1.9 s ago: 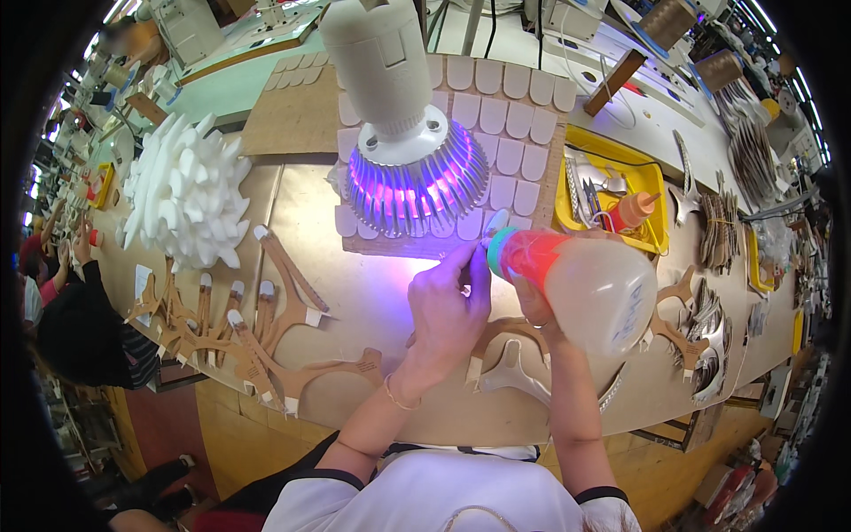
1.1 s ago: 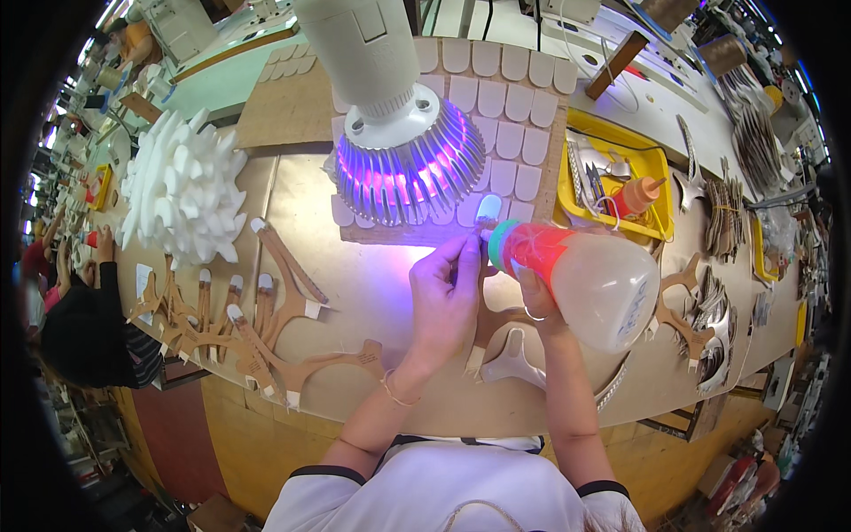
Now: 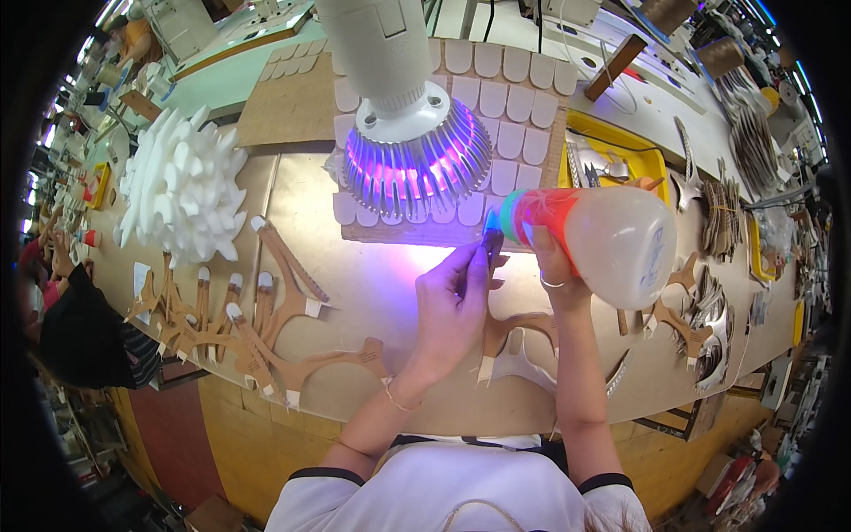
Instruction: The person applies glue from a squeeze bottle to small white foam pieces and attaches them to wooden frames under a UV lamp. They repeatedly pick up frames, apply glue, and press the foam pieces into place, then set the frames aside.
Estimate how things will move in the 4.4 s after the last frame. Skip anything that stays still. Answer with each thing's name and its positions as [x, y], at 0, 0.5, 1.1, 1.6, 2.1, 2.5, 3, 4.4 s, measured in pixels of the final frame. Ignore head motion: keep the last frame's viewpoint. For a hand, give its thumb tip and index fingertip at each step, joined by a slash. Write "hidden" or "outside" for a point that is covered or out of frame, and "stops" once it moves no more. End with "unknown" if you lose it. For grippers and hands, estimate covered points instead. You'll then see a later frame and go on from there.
glue squeeze bottle with red label and green cap: [590, 235] [594, 236] [597, 242] [580, 272] [595, 265] [598, 249] [599, 240] [689, 497]
tan and silver branched frame piece: [500, 329] [501, 332] [502, 334] [502, 331] [502, 332] [500, 334] [500, 338] [713, 402]
left hand: [482, 253]/[494, 238] [480, 253]/[495, 240] [478, 254]/[498, 249] [474, 252]/[495, 245] [472, 251]/[495, 243] [473, 253]/[496, 246] [474, 259]/[494, 251] [756, 347]/[750, 350]
right hand: [502, 232]/[531, 203] [539, 230]/[563, 212] [540, 239]/[563, 214] [509, 265]/[543, 229] [531, 260]/[559, 232] [540, 246]/[567, 223] [539, 232]/[562, 216] [696, 512]/[698, 499]

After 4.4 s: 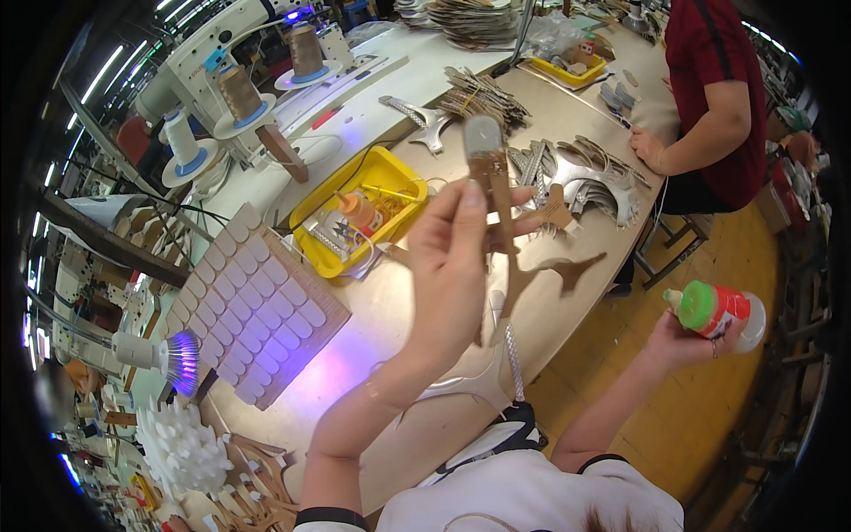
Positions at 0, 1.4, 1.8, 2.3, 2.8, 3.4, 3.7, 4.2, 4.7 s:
glue squeeze bottle with red label and green cap: [718, 314] [693, 302] [674, 290] [682, 278] [674, 272] [638, 250] [569, 236] [304, 318] [305, 320]
tan and silver branched frame piece: [519, 281] [508, 257] stops
tan and silver branched frame piece: [487, 383] [487, 383] [487, 383] [501, 396] [499, 389] [410, 392] [382, 386] [390, 383] [408, 376]
left hand: [473, 194]/[503, 190] [490, 212]/[492, 202] [457, 405]/[445, 368] [403, 402]/[380, 377] [524, 347]/[500, 317] [281, 382]/[268, 331] [289, 352]/[296, 340] [302, 372]/[286, 361] [306, 372]/[289, 360]
right hand: [741, 319]/[736, 298] [708, 307]/[703, 291] [692, 294]/[684, 270] [702, 279]/[694, 250] [692, 272]/[685, 243] [649, 250]/[645, 223] [570, 236]/[570, 207] [311, 288]/[283, 316] [317, 290]/[286, 324]

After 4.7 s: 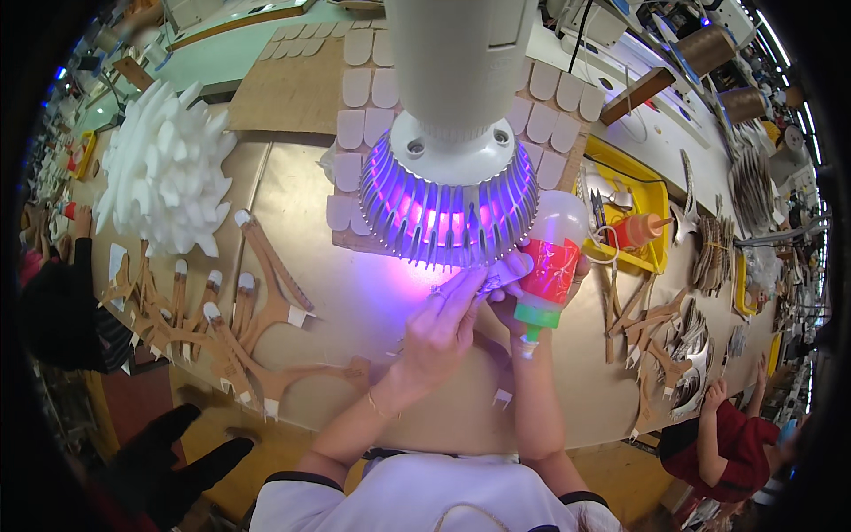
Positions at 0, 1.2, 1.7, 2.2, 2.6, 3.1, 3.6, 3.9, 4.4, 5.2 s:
glue squeeze bottle with red label and green cap: [551, 263] [595, 334] [589, 324] [580, 328] [578, 320] [581, 329] [593, 325] [602, 314] [609, 301] [613, 289]
tan and silver branched frame piece: [479, 340] [483, 369] [485, 367] [483, 363] [478, 367] [480, 367] [478, 372] [478, 375] [481, 376] [466, 378]
left hand: [472, 291]/[478, 267] [487, 298]/[490, 279] [487, 298]/[490, 279] [485, 291]/[491, 278] [486, 290]/[495, 278] [484, 292]/[494, 277] [486, 298]/[496, 285] [490, 304]/[500, 290] [493, 307]/[500, 294] [479, 302]/[493, 293]
right hand: [592, 261]/[529, 240] [553, 312]/[597, 290] [541, 316]/[583, 282] [529, 320]/[565, 290] [517, 312]/[552, 286] [523, 314]/[557, 291] [543, 315]/[591, 285] [552, 303]/[602, 277] [562, 296]/[596, 268] [544, 290]/[585, 257]

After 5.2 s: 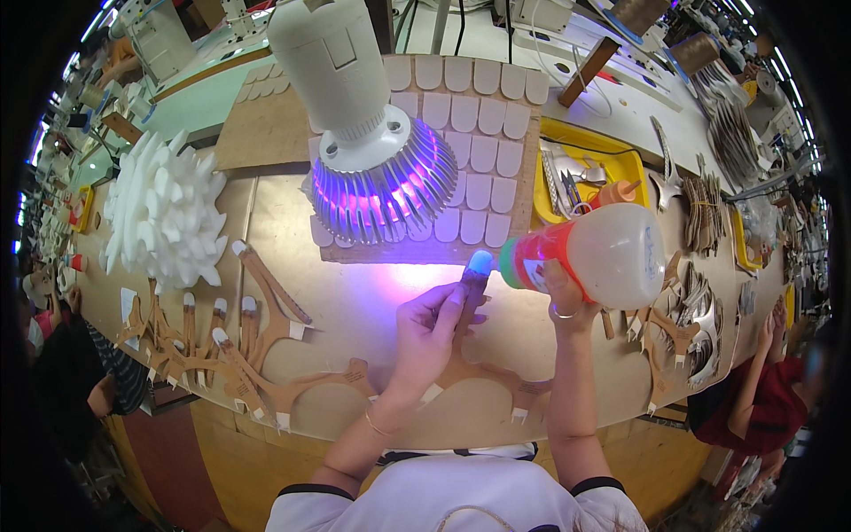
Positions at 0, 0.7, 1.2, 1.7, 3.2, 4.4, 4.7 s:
glue squeeze bottle with red label and green cap: [585, 257] [565, 291] [574, 276] [600, 241] [673, 477] [664, 173] [610, 123]
tan and silver branched frame piece: [460, 368] [460, 369] [456, 372] [478, 391] [632, 389] [626, 379] [626, 379]
left hand: [458, 291]/[473, 282] [455, 290]/[470, 277] [461, 296]/[473, 283] [483, 295]/[493, 281] [672, 350]/[675, 339] [455, 409]/[455, 399] [461, 408]/[459, 399]
right hand: [517, 269]/[551, 231] [517, 297]/[552, 254] [510, 283]/[543, 249] [535, 248]/[552, 225] [680, 486]/[684, 472] [677, 177]/[674, 156] [627, 158]/[621, 147]

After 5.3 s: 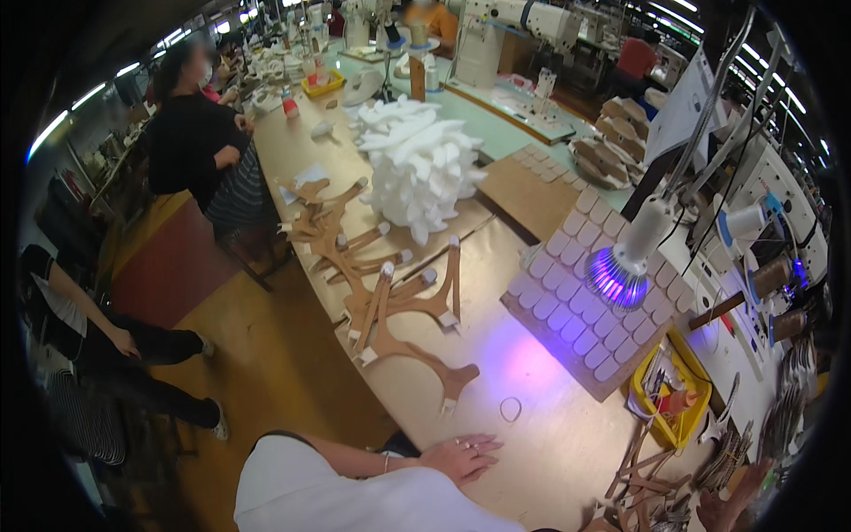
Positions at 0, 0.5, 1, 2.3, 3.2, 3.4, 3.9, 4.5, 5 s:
tan and silver branched frame piece: [327, 213] [327, 213] [327, 213] [263, 133] [485, 476] [534, 481] [556, 482] [530, 444] [473, 419]
left hand: [484, 469]/[493, 460] [484, 475]/[494, 468] [378, 273]/[381, 262] [267, 108]/[257, 106] [548, 439]/[550, 423] [523, 445]/[537, 414] [460, 393]/[453, 352] [531, 410]/[544, 376] [512, 377]/[519, 382]
right hand: [726, 449]/[730, 438] [741, 503]/[751, 492] [585, 457]/[603, 429] [610, 460]/[628, 443] [512, 472]/[527, 431] [562, 458]/[562, 443] [586, 454]/[583, 446] [546, 407]/[546, 391] [506, 388]/[503, 377]

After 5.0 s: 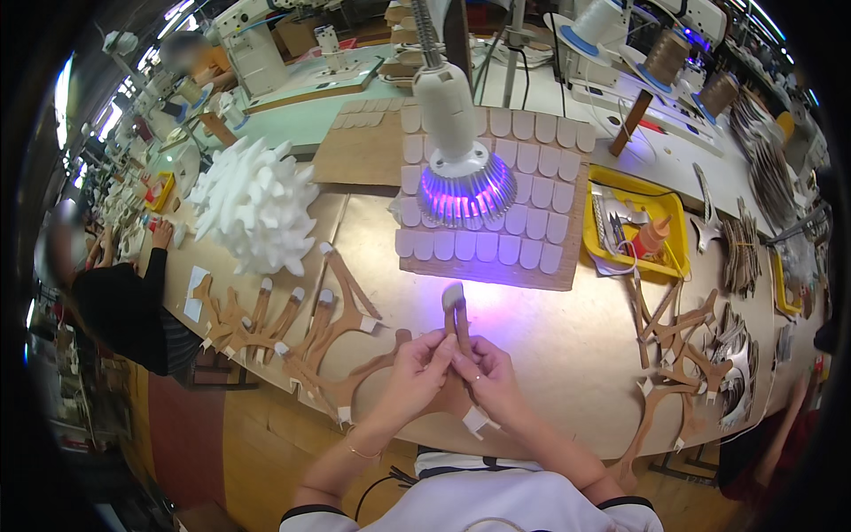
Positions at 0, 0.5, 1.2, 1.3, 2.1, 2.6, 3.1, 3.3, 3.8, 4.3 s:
tan and silver branched frame piece: [456, 395] [491, 377] [494, 359] [494, 359] [490, 360] [491, 375] [491, 380] [493, 380] [506, 391] [649, 426]
small white rounded foam piece: [549, 259] [549, 259] [549, 259] [549, 259] [549, 259] [549, 259] [548, 262] [559, 268] [597, 314] [690, 370]
left hand: [453, 342]/[468, 338] [498, 321]/[510, 312] [494, 304]/[500, 296] [495, 306]/[501, 299] [489, 312]/[497, 308] [496, 323]/[507, 321] [503, 323]/[513, 323] [504, 322]/[514, 324] [524, 342]/[536, 333] [641, 412]/[656, 397]
right hand: [455, 355]/[449, 343] [568, 311]/[577, 300] [544, 267]/[567, 270] [545, 260]/[572, 264] [541, 252]/[573, 262] [558, 270]/[579, 264] [548, 272]/[557, 281] [565, 270]/[561, 277] [606, 321]/[606, 320] [662, 424]/[644, 421]

